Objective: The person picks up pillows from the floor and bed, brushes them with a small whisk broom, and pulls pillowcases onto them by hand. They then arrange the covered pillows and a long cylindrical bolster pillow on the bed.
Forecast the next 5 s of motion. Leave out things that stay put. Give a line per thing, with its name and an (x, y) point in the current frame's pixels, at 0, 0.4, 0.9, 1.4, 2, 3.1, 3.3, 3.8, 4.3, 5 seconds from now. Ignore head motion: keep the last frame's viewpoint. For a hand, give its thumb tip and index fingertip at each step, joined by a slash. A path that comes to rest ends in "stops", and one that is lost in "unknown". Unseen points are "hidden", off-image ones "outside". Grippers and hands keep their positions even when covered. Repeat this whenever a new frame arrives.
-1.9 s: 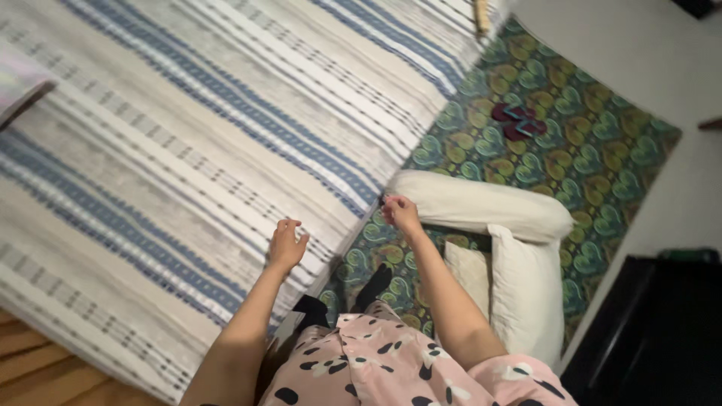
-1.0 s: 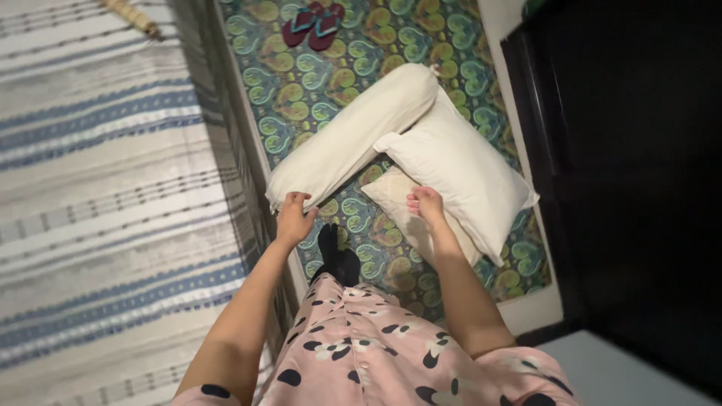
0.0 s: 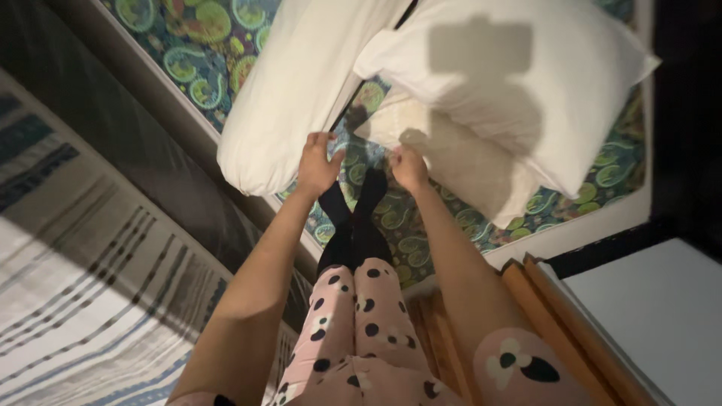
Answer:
beige diamond-patterned pillow: (457, 152) (448, 142) (463, 150) (471, 155) (286, 292) hidden hidden hidden hidden hidden
left hand: (341, 151)/(332, 137) (329, 130)/(320, 113) (321, 146)/(312, 126) (313, 201)/(303, 186) (364, 391)/(282, 294) unknown
right hand: (394, 156)/(396, 150) (383, 126)/(382, 105) (391, 146)/(408, 145) (417, 199)/(446, 198) (302, 393)/(350, 372) unknown

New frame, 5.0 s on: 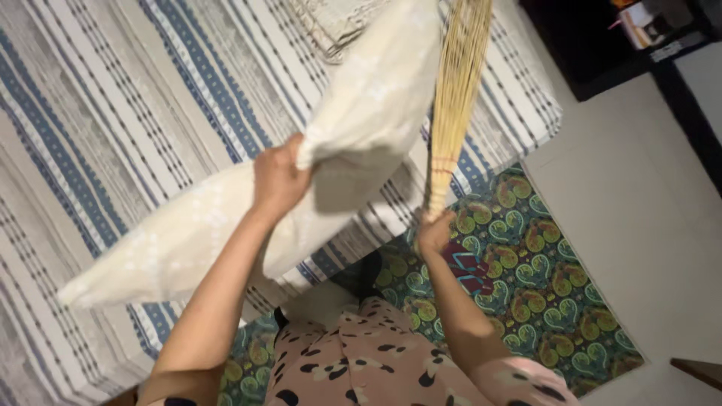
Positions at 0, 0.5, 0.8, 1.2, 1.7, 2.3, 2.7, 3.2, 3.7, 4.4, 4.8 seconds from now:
beige diamond-patterned pillow: (310, 186) (410, 133) (398, 129) (397, 127) (399, 133) (399, 132) (401, 138) (405, 133) (419, 133) (437, 158) (401, 117)
small straw whisk broom: (453, 101) (609, 165) (667, 161) (677, 192) (578, 241) (401, 160) (564, 237) (568, 256) (575, 174) (682, 54) (565, 66)
left hand: (318, 157)/(306, 140) (356, 134)/(320, 105) (334, 207)/(313, 216) (334, 215)/(326, 221) (324, 227)/(316, 232) (325, 226)/(322, 226) (325, 230)/(326, 231) (347, 221)/(337, 229) (378, 211)/(368, 223) (298, 159)/(289, 170) (285, 112)/(288, 118)
right hand: (421, 212)/(443, 211) (515, 245)/(535, 255) (558, 237)/(571, 249) (514, 224)/(553, 220) (524, 262)/(534, 274) (431, 262)/(445, 254) (514, 265)/(533, 277) (485, 269)/(486, 267) (480, 172)/(476, 170) (515, 59)/(527, 57) (475, 125)/(491, 121)

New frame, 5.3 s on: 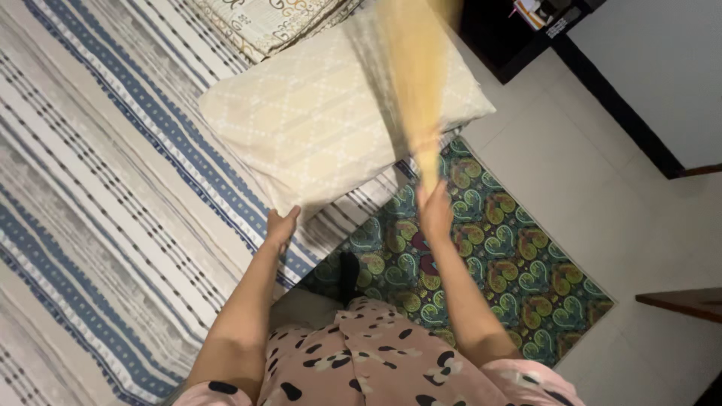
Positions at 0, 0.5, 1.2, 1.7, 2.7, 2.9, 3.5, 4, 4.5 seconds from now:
beige diamond-patterned pillow: (338, 113) (344, 102) (343, 42) (205, 84) outside outside outside outside outside
small straw whisk broom: (417, 96) (514, 165) (510, 157) (400, 74) (333, 191) stops
left hand: (298, 206)/(278, 212) (299, 204)/(282, 214) (299, 21)/(308, 7) outside outside unknown
right hand: (420, 187)/(444, 178) (476, 212)/(480, 229) (467, 192)/(461, 207) (380, 155)/(399, 144) (68, 364)/(29, 354) outside outside outside outside

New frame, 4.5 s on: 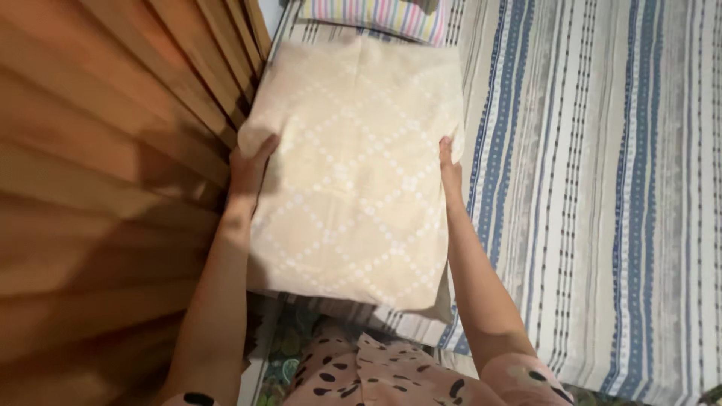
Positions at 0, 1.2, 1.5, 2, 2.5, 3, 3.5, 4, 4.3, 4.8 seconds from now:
beige diamond-patterned pillow: (352, 175) (344, 128) (342, 126) (333, 132) (326, 126) (326, 126) (326, 126) hidden hidden hidden
left hand: (273, 136)/(265, 128) (284, 161)/(271, 163) (275, 162)/(260, 160) (260, 204)/(236, 205) (345, 212)/(325, 182) (424, 323)/(433, 293) outside outside outside outside
right hand: (445, 138)/(440, 141) (378, 184)/(396, 200) (379, 187)/(397, 198) (370, 224)/(397, 220) (395, 277)/(403, 279) outside outside outside outside outside

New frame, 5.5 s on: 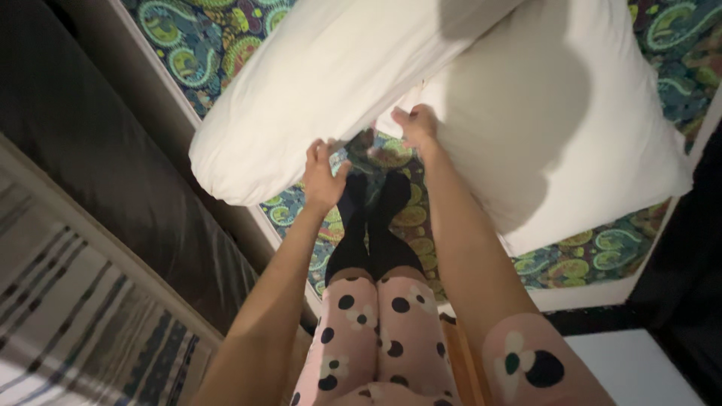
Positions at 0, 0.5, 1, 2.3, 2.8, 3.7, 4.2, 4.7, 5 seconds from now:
plain white pillow: (541, 124) (551, 129) (703, 176) hidden hidden hidden hidden hidden hidden
left hand: (348, 163)/(330, 140) (349, 184)/(333, 165) (479, 342)/(455, 262) unknown
right hand: (396, 113)/(406, 116) (433, 140)/(428, 142) (609, 275)/(592, 274) unknown

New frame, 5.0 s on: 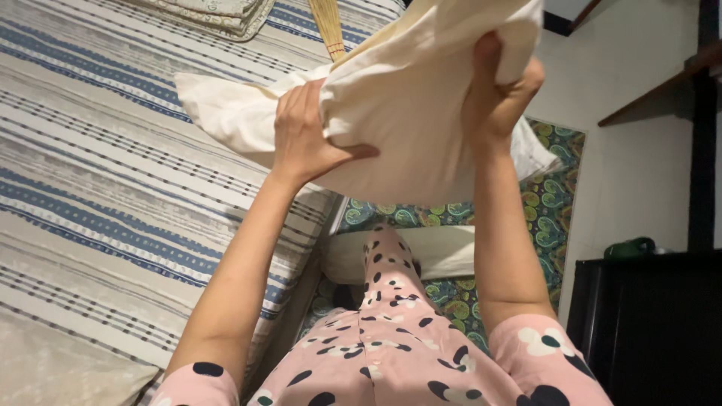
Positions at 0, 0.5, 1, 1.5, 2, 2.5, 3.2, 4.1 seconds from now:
plain white pillow: (395, 118) (416, 79) outside outside outside outside (326, 48) (325, 24)
small straw whisk broom: (327, 23) (327, 23) (327, 23) (327, 23) (327, 23) (358, 122) (472, 28) outside
left hand: (377, 156)/(328, 85) (392, 95)/(350, 86) (406, 15)/(383, 16) outside outside outside (265, 92)/(266, 104) (300, 82)/(296, 101)
right hand: (490, 42)/(481, 73) outside outside outside (361, 76)/(363, 74) (338, 104)/(345, 98) (500, 73)/(520, 59) outside

